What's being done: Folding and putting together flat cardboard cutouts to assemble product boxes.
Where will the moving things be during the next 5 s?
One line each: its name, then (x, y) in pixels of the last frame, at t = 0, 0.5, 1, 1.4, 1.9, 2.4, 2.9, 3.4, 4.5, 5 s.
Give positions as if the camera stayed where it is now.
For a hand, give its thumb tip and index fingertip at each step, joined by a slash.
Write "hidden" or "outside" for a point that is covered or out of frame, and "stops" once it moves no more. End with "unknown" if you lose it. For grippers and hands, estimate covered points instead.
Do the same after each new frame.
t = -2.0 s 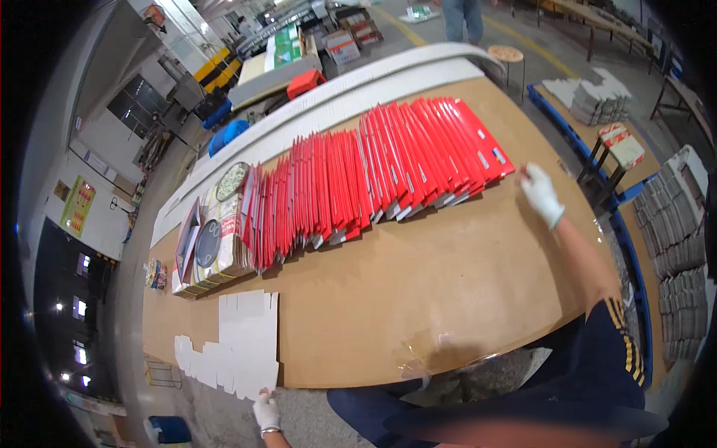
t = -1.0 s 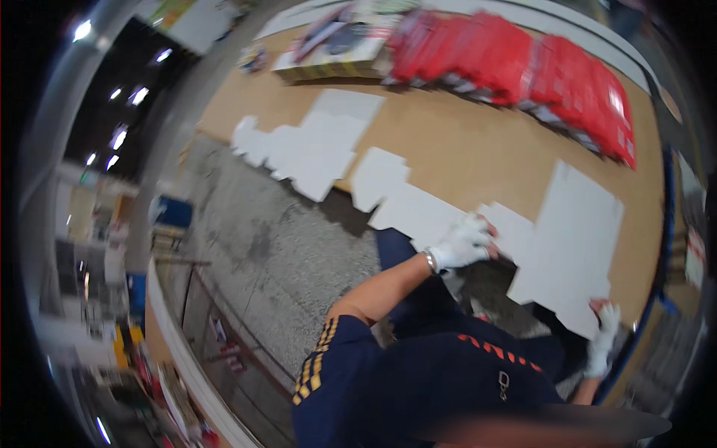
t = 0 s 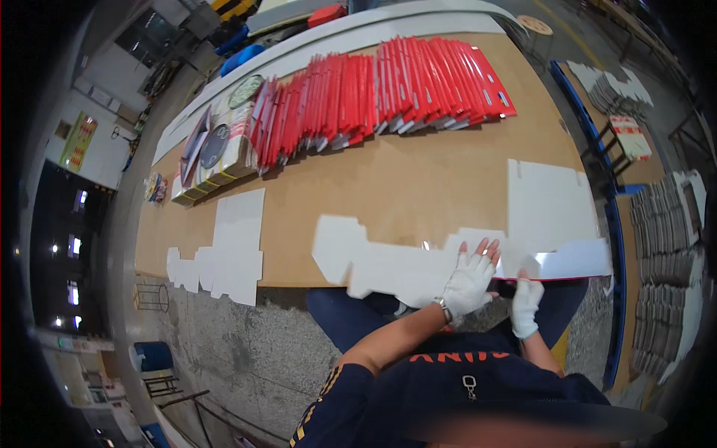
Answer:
red and white cardboard box cutout: (504, 246) (465, 219) (497, 208) (465, 218) (463, 217) (472, 205) (470, 209) (468, 209) (498, 73) hidden
red and white cardboard box cutout: (227, 252) (227, 252) (227, 252) (227, 252) (227, 252) (227, 252) (227, 252) (227, 252) (241, 241) (273, 272)
left hand: (496, 296)/(496, 250) (412, 307)/(416, 280) (405, 257)/(402, 249) (403, 312)/(399, 262) (374, 253)/(350, 242) (424, 269)/(418, 235) (423, 271)/(419, 240) (428, 228)/(407, 200) (257, 290)/(255, 291) (318, 306)/(306, 304)
right hand: (521, 273)/(514, 278) (514, 252)/(507, 235) (527, 237)/(527, 217) (461, 281)/(450, 252) (459, 280)/(450, 252) (455, 265)/(443, 248) (462, 275)/(444, 262) (465, 299)/(457, 287) (535, 100)/(533, 94) (336, 302)/(316, 296)

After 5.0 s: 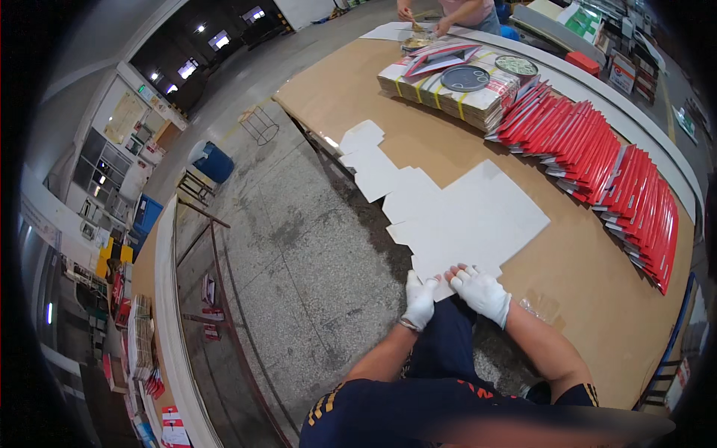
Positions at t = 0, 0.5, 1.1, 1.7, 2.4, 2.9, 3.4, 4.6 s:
red and white cardboard box cutout: (454, 224) (456, 215) (556, 326) (584, 336) (610, 342) (599, 332) (612, 334) (609, 333)
red and white cardboard box cutout: hidden (436, 248) (461, 216) stops
left hand: (436, 277)/(428, 267) (423, 269)/(417, 264) (538, 327)/(542, 319) (553, 350)/(568, 336) (533, 401)/(560, 378) (506, 325)/(519, 327) (545, 310)/(554, 303) (531, 332)/(562, 309)
right hand: (458, 291)/(450, 271) (534, 272)/(524, 256) (598, 404)/(600, 396) (580, 394)/(603, 393) (580, 393)/(595, 381) (574, 383)/(588, 367) (581, 388)/(598, 373) (561, 359)/(569, 338)

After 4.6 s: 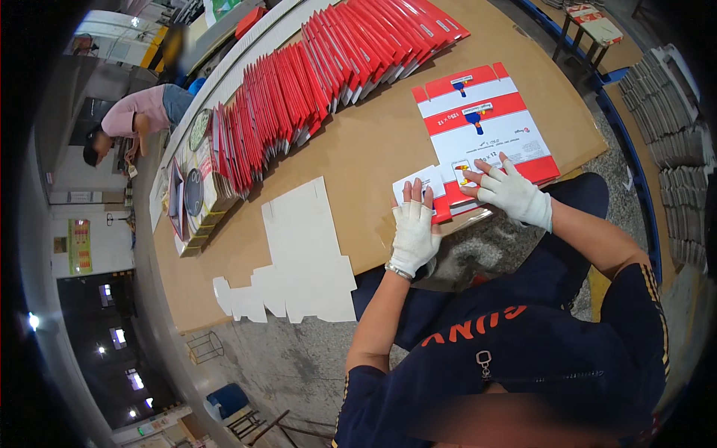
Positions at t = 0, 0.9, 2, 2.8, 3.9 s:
red and white cardboard box cutout: (479, 140) (478, 144) (492, 24) hidden hidden
red and white cardboard box cutout: (297, 260) (297, 260) (301, 280) (319, 263) (473, 168)
left hand: (442, 226)/(429, 186) (447, 223)/(430, 188) (304, 316)/(300, 323) (334, 296)/(335, 293) (422, 228)/(420, 221)
right hand: (489, 200)/(466, 187) (489, 211)/(471, 202) (535, 28)/(531, 23) (388, 293)/(372, 292) (564, 203)/(557, 193)

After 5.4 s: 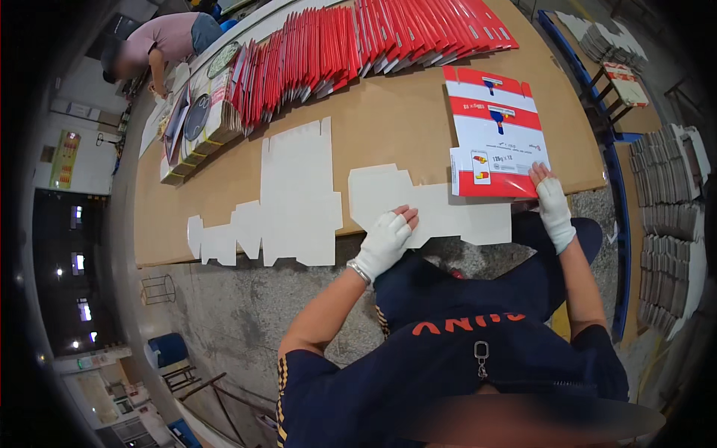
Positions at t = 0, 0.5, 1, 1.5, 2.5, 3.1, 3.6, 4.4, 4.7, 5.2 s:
red and white cardboard box cutout: (484, 155) (484, 154) (484, 148) (490, 146) (490, 148) (555, 138) (475, 25) hidden hidden hidden
red and white cardboard box cutout: (286, 207) (286, 207) (286, 207) (286, 207) (286, 207) (286, 207) (275, 211) (415, 166) (456, 169) (459, 161)
left hand: (414, 237)/(423, 215) (441, 211)/(429, 172) (377, 199)/(320, 186) (432, 208)/(432, 170) (442, 199)/(429, 162) (415, 223)/(392, 178) (322, 277)/(298, 254) (382, 230)/(373, 197) (418, 210)/(418, 197) (453, 192)/(450, 179)
right hand: (538, 190)/(532, 169) (506, 208)/(491, 181) (487, 213)/(477, 185) (489, 191)/(467, 173) (485, 210)/(469, 195) (603, 187)/(598, 184) (502, 36)/(502, 36) (508, 193)/(495, 191) (550, 204)/(547, 199) (534, 189)/(555, 165)

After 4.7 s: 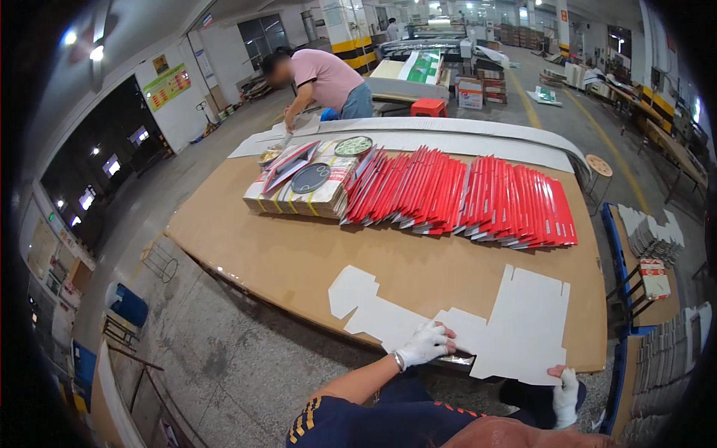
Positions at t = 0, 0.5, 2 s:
left hand: (448, 354)/(452, 345) (481, 351)/(483, 340) (422, 350)/(423, 349)
right hand: (553, 379)/(552, 375) (544, 366)/(570, 350) (533, 361)/(531, 342)

